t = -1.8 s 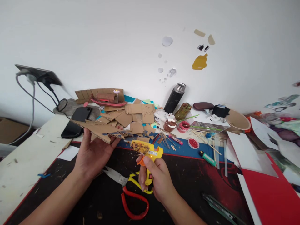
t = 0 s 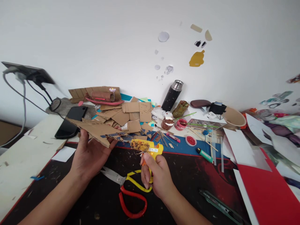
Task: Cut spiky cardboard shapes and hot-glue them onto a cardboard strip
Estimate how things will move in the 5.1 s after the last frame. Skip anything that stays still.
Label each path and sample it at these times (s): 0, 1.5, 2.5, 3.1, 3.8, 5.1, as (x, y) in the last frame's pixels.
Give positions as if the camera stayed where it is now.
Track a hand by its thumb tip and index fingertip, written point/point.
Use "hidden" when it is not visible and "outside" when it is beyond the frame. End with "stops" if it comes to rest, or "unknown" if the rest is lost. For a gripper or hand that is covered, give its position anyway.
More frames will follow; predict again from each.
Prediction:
left hand: (84, 126)/(96, 118) (81, 125)/(93, 118) (82, 125)/(91, 116) (82, 123)/(97, 116) (83, 123)/(94, 115) (83, 123)/(91, 113)

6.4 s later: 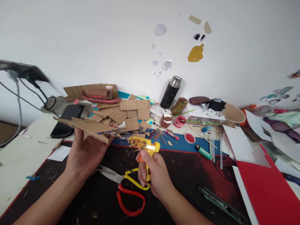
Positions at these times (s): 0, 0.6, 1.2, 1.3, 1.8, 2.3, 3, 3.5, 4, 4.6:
spiky cardboard strip: (88, 127) (88, 127) (88, 127) (88, 127) (86, 127) (78, 126) (81, 126) stops
left hand: (75, 121)/(92, 114) (77, 122)/(90, 114) (76, 122)/(89, 114) (76, 122)/(88, 113) (76, 122)/(87, 112) (77, 128)/(90, 119) (81, 131)/(93, 119) (80, 131)/(92, 120) (81, 130)/(93, 121) (80, 130)/(91, 117)

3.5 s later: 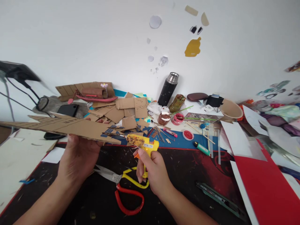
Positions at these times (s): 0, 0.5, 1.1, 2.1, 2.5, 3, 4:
right hand: (138, 145)/(131, 157) (138, 146)/(131, 158) (138, 145)/(131, 158) (139, 144)/(132, 157) (140, 144)/(135, 158) (140, 145)/(138, 160) (140, 145)/(139, 161)

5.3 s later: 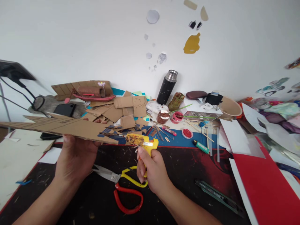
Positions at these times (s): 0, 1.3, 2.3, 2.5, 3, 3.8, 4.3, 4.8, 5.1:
spiky cardboard strip: (70, 127) (69, 127) (69, 127) (69, 127) (59, 126) (58, 127) (63, 127) stops
yellow hot glue gun: (143, 142) (144, 143) (141, 145) (142, 145) (129, 153) (123, 156) (126, 156) (132, 149) (131, 149)
right hand: (139, 144)/(138, 160) (139, 144)/(137, 159) (135, 146)/(134, 161) (135, 145)/(132, 160) (124, 154)/(126, 166) (121, 158)/(130, 165) (130, 157)/(131, 158) (135, 151)/(137, 151) (137, 151)/(138, 151)

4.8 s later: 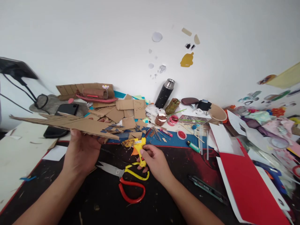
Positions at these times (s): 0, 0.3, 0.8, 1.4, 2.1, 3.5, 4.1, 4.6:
spiky cardboard strip: (78, 124) (78, 125) (84, 125) (97, 129) (100, 130) (101, 130) (101, 129) (97, 128)
left hand: (71, 125)/(87, 118) (72, 127)/(87, 116) (76, 126)/(95, 115) (92, 129)/(105, 122) (96, 130)/(108, 123) (99, 130)/(108, 125) (98, 130)/(107, 123) (93, 129)/(104, 120)
right hand: (136, 148)/(137, 150) (138, 149)/(138, 150) (140, 148)/(140, 149) (125, 143)/(127, 137) (127, 143)/(126, 142) (130, 144)/(127, 143) (132, 144)/(129, 144) (137, 142)/(133, 144)

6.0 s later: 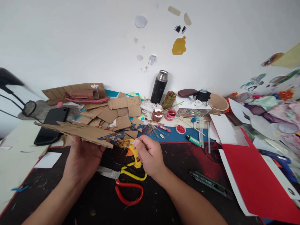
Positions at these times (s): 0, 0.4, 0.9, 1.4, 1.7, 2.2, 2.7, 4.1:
left hand: (71, 133)/(91, 119) (72, 133)/(90, 120) (70, 131)/(90, 118) (68, 130)/(89, 119) (66, 130)/(85, 117) (69, 132)/(87, 120) (67, 133)/(85, 120) (76, 134)/(91, 124)
right hand: (133, 140)/(135, 150) (129, 141)/(134, 152) (123, 146)/(127, 150) (130, 142)/(138, 154) (131, 139)/(140, 155) (130, 138)/(129, 148) (124, 146)/(125, 148) (124, 148)/(125, 141)

